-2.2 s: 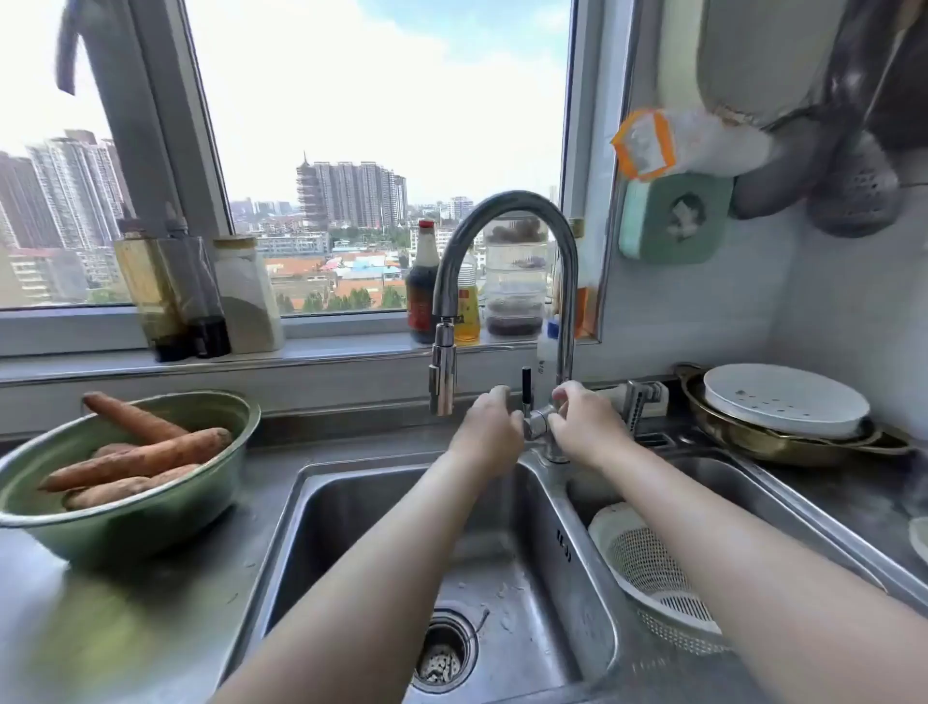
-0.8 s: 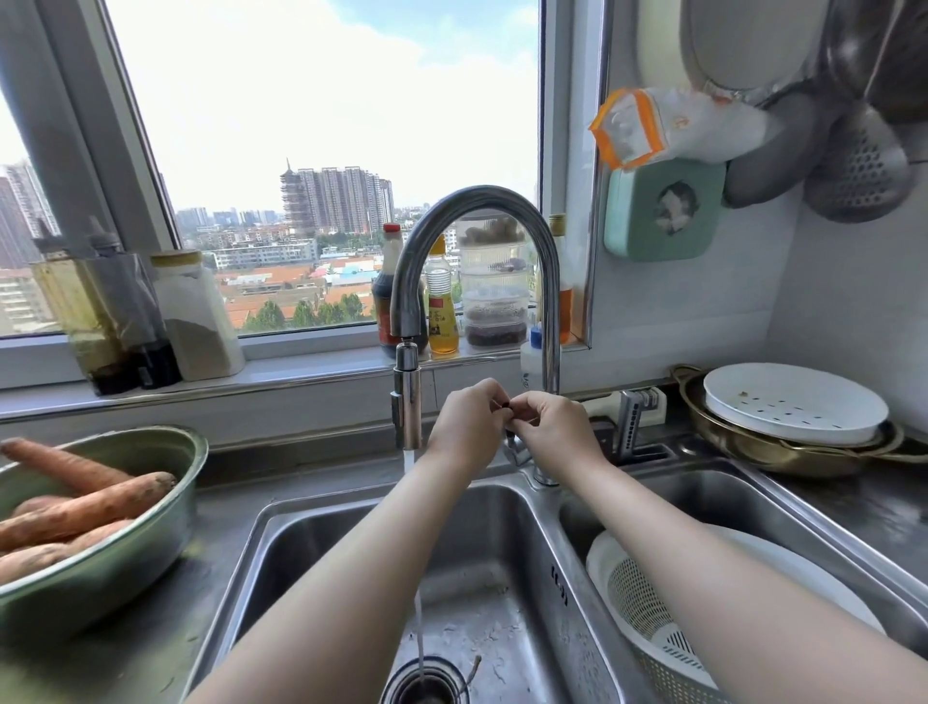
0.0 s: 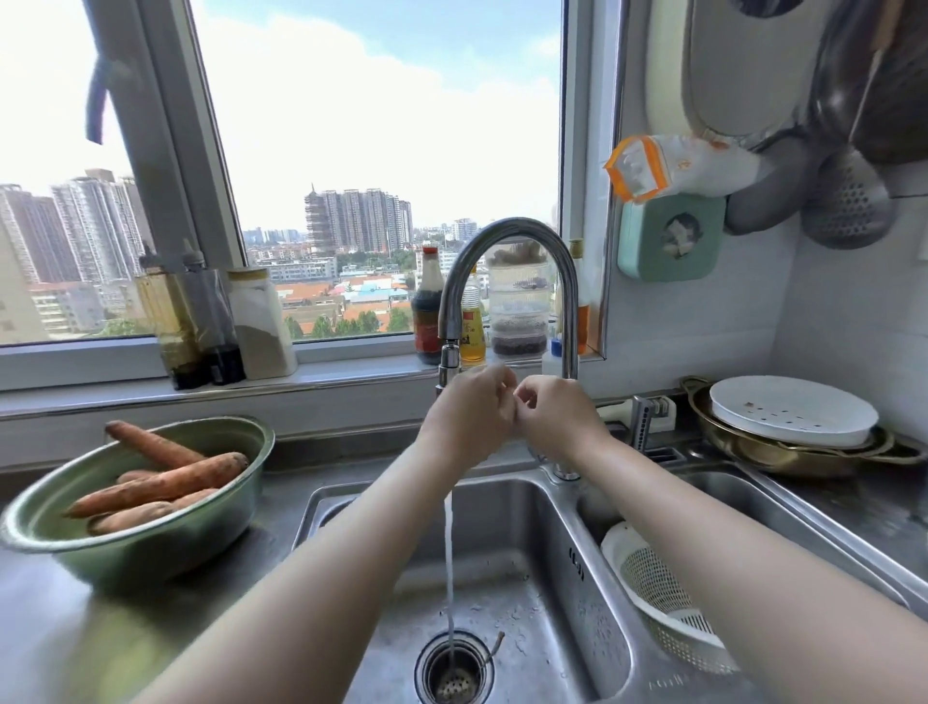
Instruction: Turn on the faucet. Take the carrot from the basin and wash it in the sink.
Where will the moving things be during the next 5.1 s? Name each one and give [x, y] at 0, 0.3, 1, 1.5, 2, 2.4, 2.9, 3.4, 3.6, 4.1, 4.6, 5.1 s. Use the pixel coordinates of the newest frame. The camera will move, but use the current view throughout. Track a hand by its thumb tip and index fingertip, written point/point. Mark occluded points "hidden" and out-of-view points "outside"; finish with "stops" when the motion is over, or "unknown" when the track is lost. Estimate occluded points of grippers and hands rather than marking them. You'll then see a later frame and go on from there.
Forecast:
large orange carrot: [161, 485] [161, 485] [165, 485] [189, 427] [422, 511] [429, 529] [443, 527] [434, 534] [409, 529] [438, 522] [421, 519] [401, 500]
left hand: [502, 390]/[510, 385] [367, 384]/[369, 392] [151, 489]/[165, 472] [198, 443]/[206, 408] [395, 483]/[381, 447] [435, 511]/[423, 511] [436, 497]/[435, 497] [411, 481]/[405, 481] [355, 479]/[378, 494] [405, 500]/[402, 504] [392, 479]/[395, 486] [390, 484]/[404, 494]
right hand: [509, 396]/[514, 417] [372, 407]/[384, 438] [193, 485]/[192, 474] [222, 437]/[231, 409] [436, 503]/[416, 517] [459, 513]/[440, 541] [464, 508]/[454, 538] [437, 515]/[425, 545] [432, 518]/[426, 534] [487, 500]/[476, 516] [449, 503]/[445, 527] [430, 499]/[436, 510]

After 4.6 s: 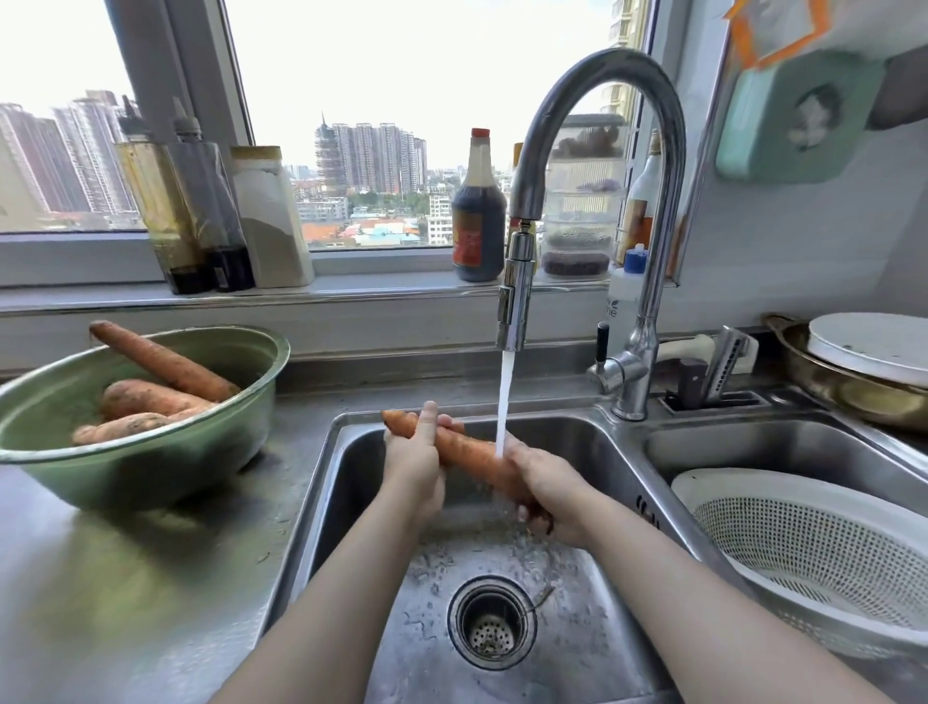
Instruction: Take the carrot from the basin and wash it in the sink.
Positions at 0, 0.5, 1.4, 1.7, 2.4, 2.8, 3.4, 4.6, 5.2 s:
large orange carrot: [467, 453] [444, 430] [493, 461] [504, 459] [493, 489] [510, 485] [514, 493] [524, 516] [483, 470]
left hand: [434, 406]/[436, 415] [432, 411]/[445, 424] [475, 418]/[494, 418] [499, 428]/[502, 417] [473, 400]/[498, 427] [497, 417]/[501, 415] [510, 434]/[500, 421] [473, 406]/[493, 430] [426, 413]/[431, 421]
right hand: [501, 436]/[494, 463] [481, 431]/[485, 444] [498, 429]/[468, 460] [513, 426]/[475, 459] [478, 438]/[461, 486] [511, 424]/[476, 483] [503, 418]/[475, 474] [489, 428]/[478, 488] [502, 452]/[485, 474]

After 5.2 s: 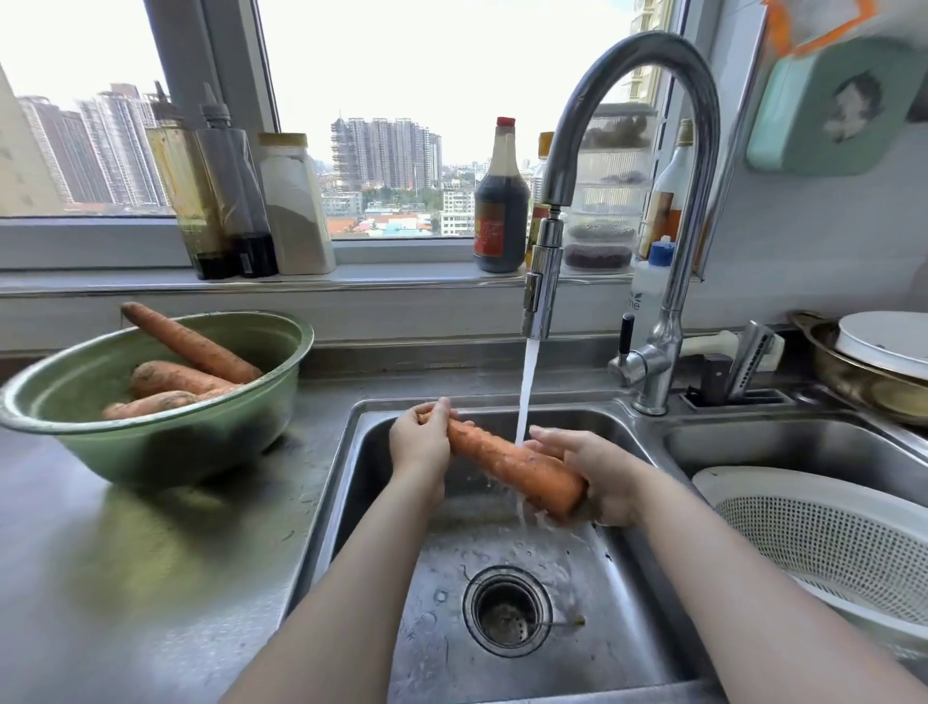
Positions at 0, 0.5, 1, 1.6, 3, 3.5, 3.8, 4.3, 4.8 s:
large orange carrot: [502, 459] [501, 469] [487, 480] [495, 492] [518, 523] [521, 509] [536, 500] [527, 483] [528, 466]
left hand: [446, 401]/[450, 409] [521, 467]/[504, 484] [498, 410]/[534, 442] [524, 422]/[540, 447] [520, 424]/[539, 442] [487, 405]/[509, 412] [499, 405]/[507, 407] [480, 391]/[491, 394] [484, 396]/[501, 408]
right hand: [522, 441]/[504, 463] [525, 422]/[515, 439] [527, 401]/[498, 419] [529, 408]/[499, 415] [530, 415]/[508, 421] [481, 452]/[479, 440] [498, 452]/[498, 446] [507, 426]/[483, 456] [503, 422]/[496, 448]

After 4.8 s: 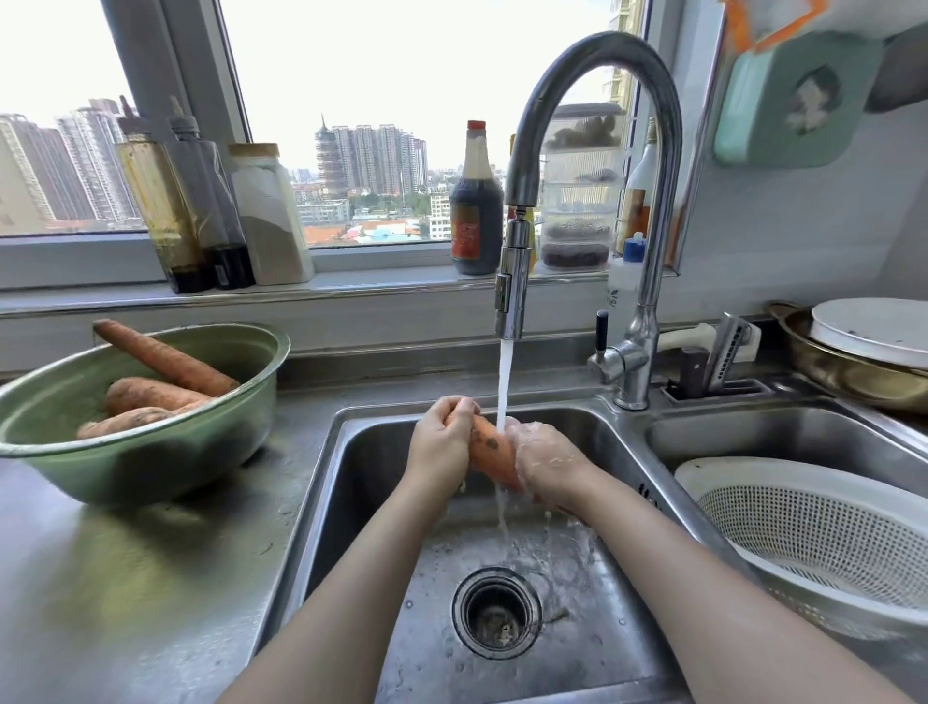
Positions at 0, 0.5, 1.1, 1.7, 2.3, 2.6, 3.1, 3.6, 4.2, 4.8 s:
large orange carrot: [509, 466] [524, 473] [527, 492] [521, 492] [511, 478] [518, 478] [509, 472] [518, 473] [523, 484] [513, 498]
left hand: [464, 398]/[481, 409] [489, 413]/[485, 407] [470, 398]/[485, 407] [481, 387]/[485, 405] [469, 400]/[469, 395] [482, 410]/[478, 395] [471, 403]/[467, 394] [490, 410]/[482, 382] [485, 405]/[490, 391] [472, 403]/[495, 394]
right hand: [482, 423]/[477, 450] [515, 423]/[496, 457] [486, 430]/[480, 477] [475, 448]/[470, 473] [482, 428]/[474, 462] [514, 411]/[485, 466] [495, 398]/[471, 458] [509, 408]/[486, 464] [509, 406]/[487, 460] [489, 419]/[472, 458]

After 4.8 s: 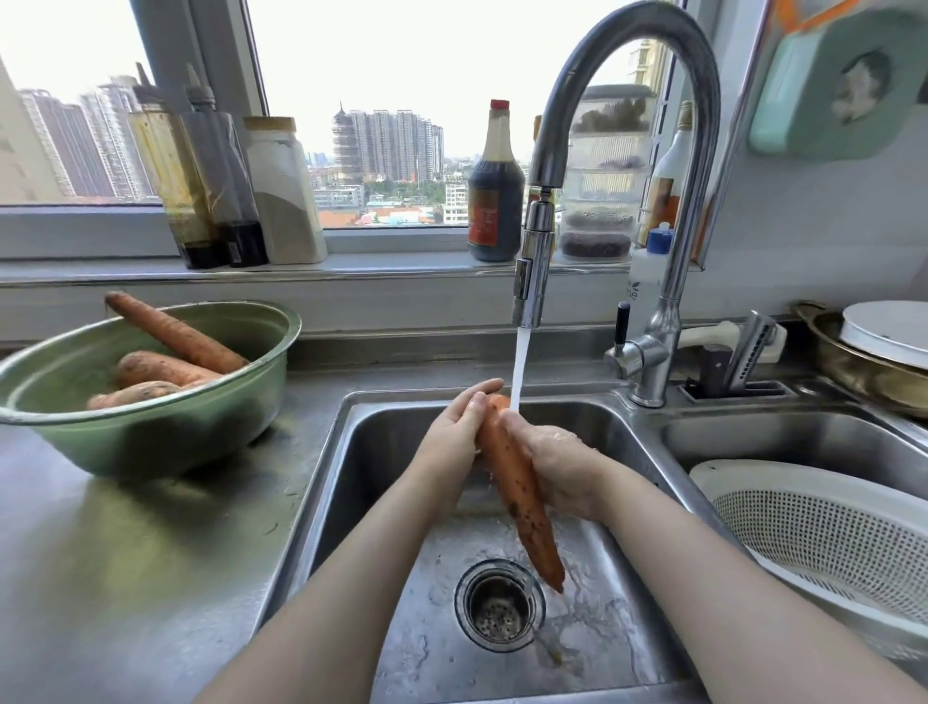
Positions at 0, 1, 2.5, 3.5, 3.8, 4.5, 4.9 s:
large orange carrot: [522, 491] [514, 496] [529, 486] [505, 463] [503, 447] [522, 484] [527, 465]
left hand: [484, 392]/[508, 383] [504, 408]/[492, 377] [490, 403]/[499, 388] [447, 382]/[452, 391] [443, 406]/[443, 397] [476, 400]/[478, 390] [491, 418]/[483, 384]
right hand: [500, 409]/[482, 448] [520, 404]/[482, 427] [494, 408]/[479, 431] [485, 439]/[476, 456] [515, 420]/[500, 451] [484, 425]/[487, 473] [517, 396]/[494, 447]

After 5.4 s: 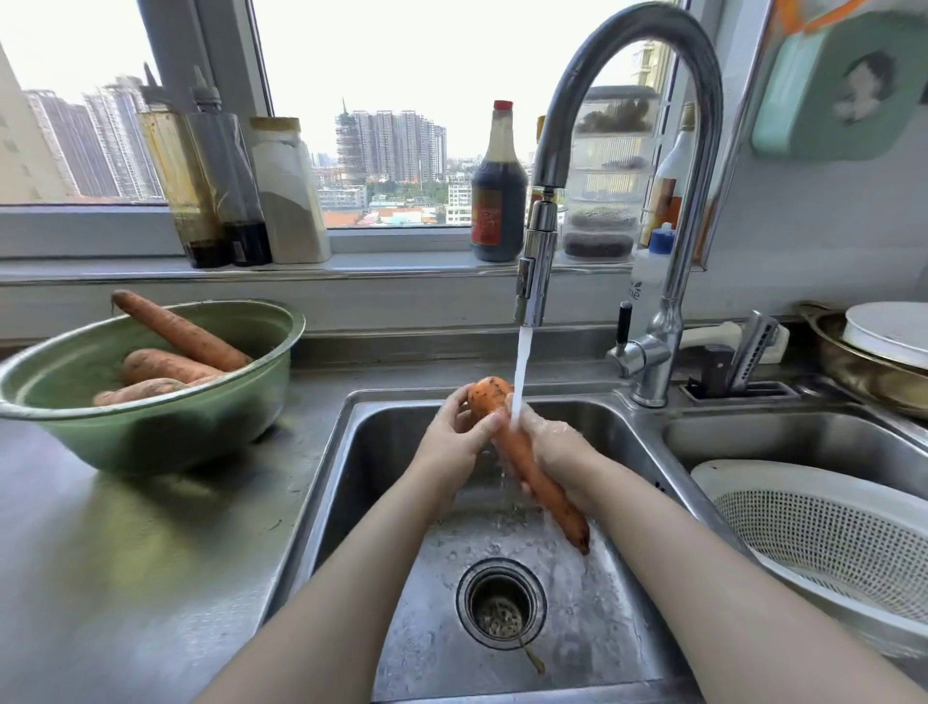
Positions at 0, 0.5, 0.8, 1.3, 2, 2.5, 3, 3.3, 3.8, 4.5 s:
large orange carrot: [529, 464] [531, 476] [529, 482] [533, 478] [525, 492] [524, 487] [512, 490] [521, 480] [526, 482] [537, 480]
left hand: [502, 413]/[490, 384] [483, 400]/[481, 393] [490, 398]/[487, 380] [497, 404]/[492, 392] [477, 398]/[485, 391] [493, 404]/[483, 384] [480, 394]/[482, 382] [505, 405]/[485, 384] [488, 393]/[486, 386] [490, 405]/[496, 404]
right hand: [511, 396]/[493, 455] [520, 392]/[497, 462] [509, 413]/[487, 449] [514, 400]/[492, 430] [486, 446]/[483, 462] [495, 442]/[483, 446] [480, 492]/[477, 440] [492, 478]/[482, 443] [491, 474]/[483, 454] [496, 423]/[491, 455]

